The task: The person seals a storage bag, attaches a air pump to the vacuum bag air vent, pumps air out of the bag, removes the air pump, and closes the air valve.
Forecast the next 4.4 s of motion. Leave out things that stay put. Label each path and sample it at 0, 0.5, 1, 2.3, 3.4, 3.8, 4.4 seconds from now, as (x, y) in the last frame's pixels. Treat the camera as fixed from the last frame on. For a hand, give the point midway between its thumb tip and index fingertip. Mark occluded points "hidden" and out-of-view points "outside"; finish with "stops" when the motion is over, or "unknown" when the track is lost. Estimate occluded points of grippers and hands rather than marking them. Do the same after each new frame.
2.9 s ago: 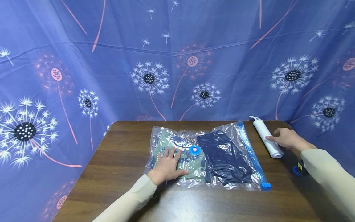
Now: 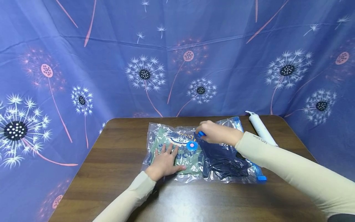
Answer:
blue valve cap: (201, 134) (191, 143) (191, 145) stops
right hand: (202, 137) (191, 146) (192, 148) (192, 148) (192, 148) (189, 150) (193, 149)

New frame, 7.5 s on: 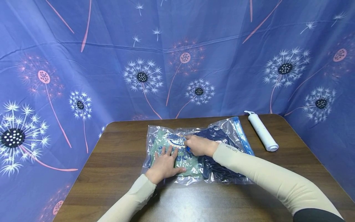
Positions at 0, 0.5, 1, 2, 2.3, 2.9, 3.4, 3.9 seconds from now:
right hand: (192, 150) (192, 152) (192, 150) (193, 149) (192, 149) (192, 151) (192, 155) (220, 168)

